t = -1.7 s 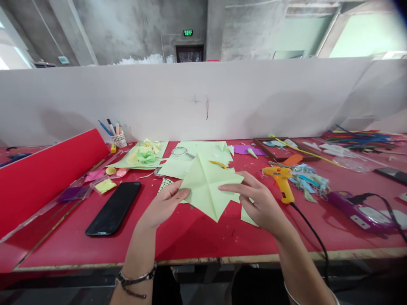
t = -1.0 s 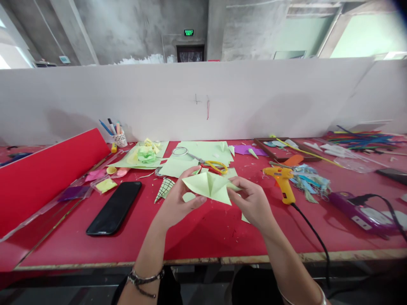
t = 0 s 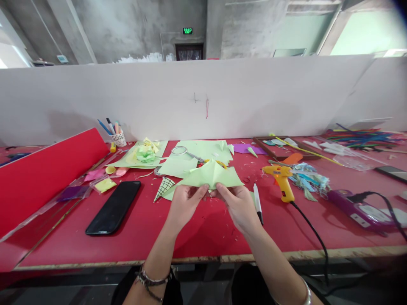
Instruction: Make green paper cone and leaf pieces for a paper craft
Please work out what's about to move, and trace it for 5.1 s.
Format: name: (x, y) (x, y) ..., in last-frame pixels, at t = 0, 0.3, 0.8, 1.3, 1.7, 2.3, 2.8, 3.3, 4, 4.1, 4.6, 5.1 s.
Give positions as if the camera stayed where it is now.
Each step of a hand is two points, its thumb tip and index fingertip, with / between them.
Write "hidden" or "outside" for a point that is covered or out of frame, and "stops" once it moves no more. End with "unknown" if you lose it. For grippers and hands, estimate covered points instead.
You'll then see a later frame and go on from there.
large folded green paper: (210, 175) (211, 176) (210, 179) (210, 192) (206, 193) (211, 190) (216, 185) (216, 184) (214, 190) (212, 194) (209, 189) (205, 190)
left hand: (210, 185)/(209, 190) (210, 186)/(210, 191) (207, 192)/(211, 196) (205, 204)/(211, 204) (210, 198)/(215, 199) (211, 192)/(210, 193) (207, 185)/(214, 199) (215, 189)/(215, 200) (213, 190)/(212, 196) (213, 192)/(211, 201) (209, 187)/(202, 200) (215, 191)/(216, 214)
right hand: (217, 184)/(212, 186) (215, 187)/(213, 192) (213, 190)/(213, 198) (213, 199)/(208, 201) (212, 194)/(205, 187) (212, 188)/(210, 182) (216, 186)/(217, 186) (218, 186)/(220, 187) (214, 187)/(215, 185) (213, 190)/(217, 193) (219, 186)/(227, 208) (214, 192)/(214, 212)

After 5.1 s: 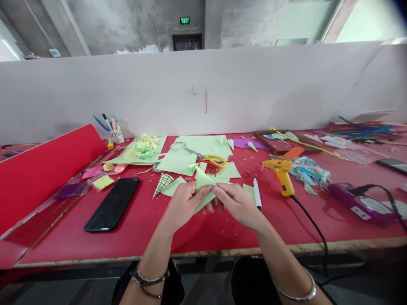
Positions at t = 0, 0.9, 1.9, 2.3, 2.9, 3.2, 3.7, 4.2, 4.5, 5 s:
large folded green paper: (204, 186) (213, 177) (213, 186) (207, 191) (207, 186) (205, 186) (212, 181) (209, 187) stops
left hand: (214, 186)/(215, 210) (217, 189)/(216, 199) (203, 184)/(197, 203) (215, 194)/(202, 210) (208, 186)/(206, 202) (207, 184)/(196, 204) (206, 181)/(211, 190) (207, 185)/(208, 180) (205, 183)/(204, 189) (203, 183)/(203, 188)
right hand: (213, 188)/(213, 207) (218, 182)/(222, 203) (216, 184)/(220, 208) (217, 183)/(222, 203) (222, 179)/(226, 199) (216, 188)/(216, 197) (219, 181)/(214, 171) (208, 197)/(205, 171) (207, 196)/(205, 171) (210, 190)/(205, 180)

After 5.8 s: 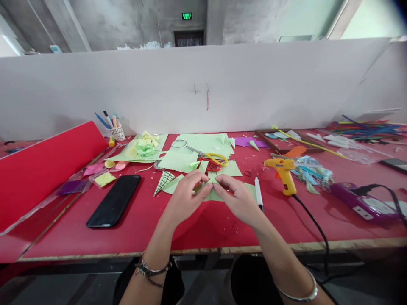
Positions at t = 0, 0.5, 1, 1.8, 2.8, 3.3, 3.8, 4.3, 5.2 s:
large folded green paper: (212, 188) (216, 194) (215, 189) (209, 184) (206, 179) (207, 183) (210, 177) (211, 181) (213, 180)
left hand: (212, 183)/(210, 187) (214, 187)/(217, 178) (211, 184)/(208, 183) (208, 182)/(202, 193) (212, 182)/(210, 185) (208, 178)/(210, 185) (206, 183)/(214, 198) (216, 188)/(213, 199) (213, 183)/(209, 201)
right hand: (214, 185)/(215, 191) (215, 184)/(213, 185) (220, 179)/(218, 183) (220, 180)/(219, 181) (216, 187)/(217, 186) (218, 187)/(212, 186) (221, 180)/(224, 184) (218, 185)/(218, 186) (216, 187)/(218, 191)

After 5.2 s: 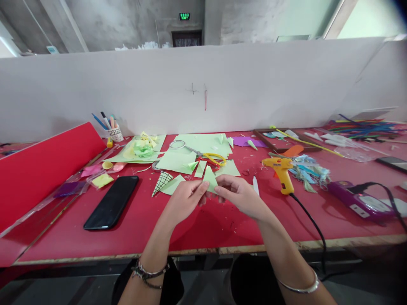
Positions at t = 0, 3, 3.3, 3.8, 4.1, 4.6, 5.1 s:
large folded green paper: (210, 180) (222, 171) (220, 171) (218, 171) (214, 183) stops
small green paper cone: (192, 166) (192, 166) (193, 165) (198, 162) (206, 174) (212, 179) (219, 178)
left hand: (210, 183)/(206, 201) (189, 149)/(186, 142) (197, 169)/(194, 162) (194, 164)/(195, 161) (201, 176)/(206, 173) (213, 188)/(216, 182) (210, 184)/(218, 180)
right hand: (213, 187)/(216, 191) (229, 174)/(228, 177) (227, 174)/(226, 178) (226, 174)/(223, 170) (223, 178)/(219, 179) (218, 181)/(216, 178) (218, 181)/(212, 174)

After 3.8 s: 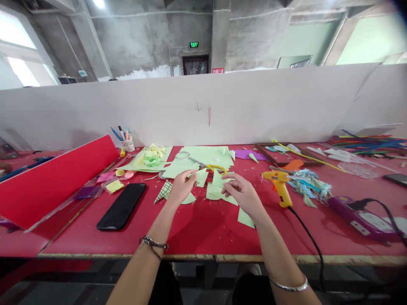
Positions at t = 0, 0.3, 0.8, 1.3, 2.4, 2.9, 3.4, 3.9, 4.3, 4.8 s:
large folded green paper: (217, 181) (213, 192) (212, 194) (213, 194) (215, 193) (216, 198) (214, 195) (215, 194) (214, 193) (213, 197)
small green paper cone: (200, 173) (205, 183) (211, 188) (216, 187) (215, 185) (214, 185) (213, 184) (213, 183) (214, 181) (215, 185)
left hand: (196, 174)/(197, 171) (201, 185)/(206, 182) (212, 196)/(215, 191) (209, 193)/(216, 190) (212, 196)/(212, 199) (217, 200)/(215, 210) (213, 193)/(211, 208) (215, 193)/(213, 206) (212, 193)/(215, 210) (209, 198)/(205, 219)
right hand: (224, 184)/(222, 180) (221, 188)/(218, 189) (217, 190)/(215, 187) (216, 190)/(212, 184) (217, 186)/(215, 190) (217, 187)/(216, 194) (214, 186)/(221, 200) (214, 187)/(222, 205) stops

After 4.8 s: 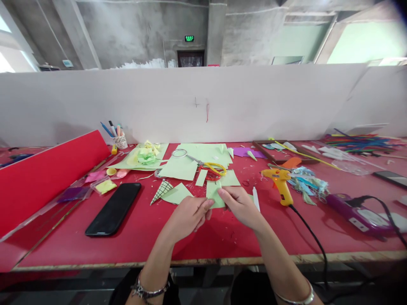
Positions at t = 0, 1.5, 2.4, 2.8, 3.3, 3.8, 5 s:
large folded green paper: (217, 197) (217, 199) (205, 192) (200, 188) (200, 188) (205, 190) (204, 191)
left hand: (213, 199)/(208, 221) (211, 197)/(206, 212) (195, 182)/(199, 185) (200, 186)/(195, 176) (205, 190)/(206, 180) (210, 199)/(205, 174) (201, 197)/(205, 181)
right hand: (218, 189)/(226, 207) (225, 187)/(230, 209) (212, 195)/(216, 203) (211, 196)/(208, 200) (211, 194)/(204, 195) (213, 195)/(208, 191) (209, 201)/(207, 197)

